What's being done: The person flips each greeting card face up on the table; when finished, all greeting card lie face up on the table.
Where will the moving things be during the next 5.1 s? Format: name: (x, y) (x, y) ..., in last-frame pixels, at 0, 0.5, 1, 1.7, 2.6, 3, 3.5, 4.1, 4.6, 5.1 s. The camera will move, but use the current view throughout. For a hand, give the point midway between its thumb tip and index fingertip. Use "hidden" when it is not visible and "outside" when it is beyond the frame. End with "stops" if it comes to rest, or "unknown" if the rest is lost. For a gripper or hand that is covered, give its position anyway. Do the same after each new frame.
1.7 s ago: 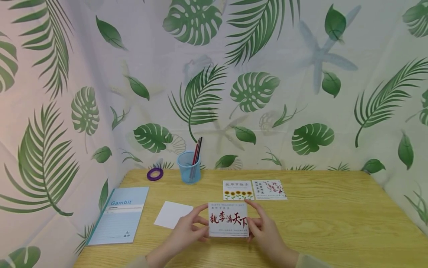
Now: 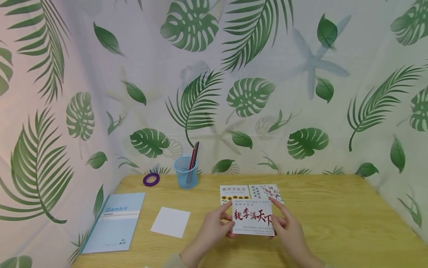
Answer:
greeting card with red calligraphy 桃李满天下: (253, 217) (260, 219) (266, 221) (273, 217) (274, 217) stops
left hand: (239, 205) (245, 208) (251, 209) (258, 208) (259, 212) (262, 214) stops
right hand: (273, 201) (278, 203) (284, 205) (288, 201) (288, 206) (290, 207) stops

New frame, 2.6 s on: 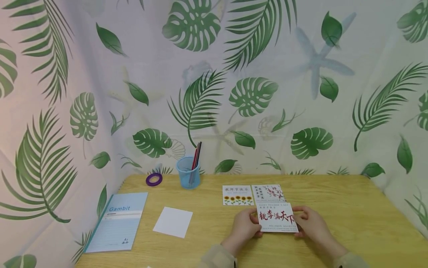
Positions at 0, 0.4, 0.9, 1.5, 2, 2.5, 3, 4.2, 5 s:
left hand: (262, 212) (265, 214) (264, 216) (263, 217) (264, 216) (262, 216) (255, 213) (237, 219) (235, 233)
right hand: (292, 206) (294, 208) (293, 209) (292, 209) (293, 210) (294, 209) (295, 211) (275, 225) (264, 244)

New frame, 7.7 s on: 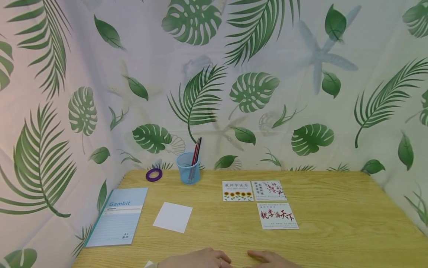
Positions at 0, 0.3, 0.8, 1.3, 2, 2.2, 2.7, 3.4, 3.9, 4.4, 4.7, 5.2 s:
greeting card with red calligraphy 老师您辛苦了: hidden hidden (241, 265) (240, 263) (239, 261) (240, 258) (242, 248) (236, 239) (234, 226) stops
left hand: (235, 267) (236, 267) outside outside (231, 253) (231, 249) (229, 237) (227, 222) (224, 211) (224, 211) stops
right hand: (253, 260) (253, 263) outside (257, 265) unknown

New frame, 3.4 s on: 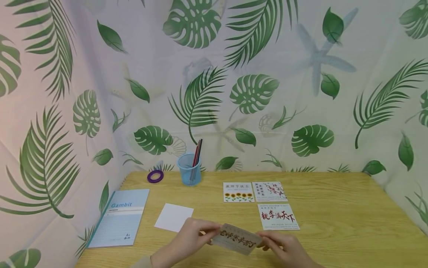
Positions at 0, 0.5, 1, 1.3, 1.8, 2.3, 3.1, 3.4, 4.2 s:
greeting card with red calligraphy 老师您辛苦了: (237, 239) (235, 226) (235, 226) (236, 227) (237, 227) (240, 224) (241, 217) stops
left hand: (228, 222) (225, 212) (225, 211) (226, 211) (227, 209) (229, 210) (230, 205) (230, 206) (229, 210)
right hand: (262, 228) (260, 218) (258, 221) (257, 220) (259, 220) (260, 217) (262, 211) (261, 211) (258, 216)

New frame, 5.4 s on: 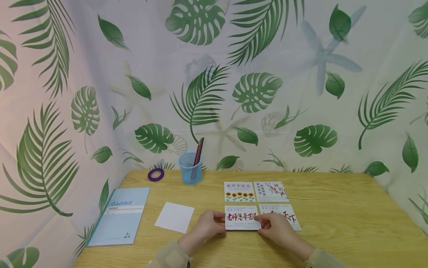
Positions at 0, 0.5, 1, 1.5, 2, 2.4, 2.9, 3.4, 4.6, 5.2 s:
left hand: (232, 216) (232, 216) (229, 215) (222, 207) (211, 197) (200, 193) (185, 196) (178, 202) (178, 210) (178, 210)
right hand: (259, 218) (258, 218) (258, 219) (254, 210) (246, 210) (236, 207) (224, 208) (210, 216) (195, 222) (192, 220)

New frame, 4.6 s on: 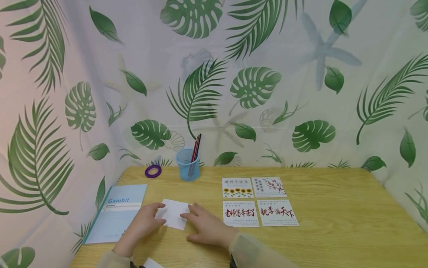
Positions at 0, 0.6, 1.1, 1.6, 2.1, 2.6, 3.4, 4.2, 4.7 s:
greeting card with plain white back: (173, 214) (173, 213) (173, 214) (173, 216) (172, 217) (174, 219) (175, 220) (180, 218) (187, 219)
left hand: (176, 207) (176, 207) (173, 203) (174, 201) (173, 202) (172, 203) (173, 202) (180, 202) (187, 203)
right hand: (193, 218) (190, 217) (191, 216) (192, 216) (193, 216) (194, 219) (195, 219) (208, 214) (216, 210)

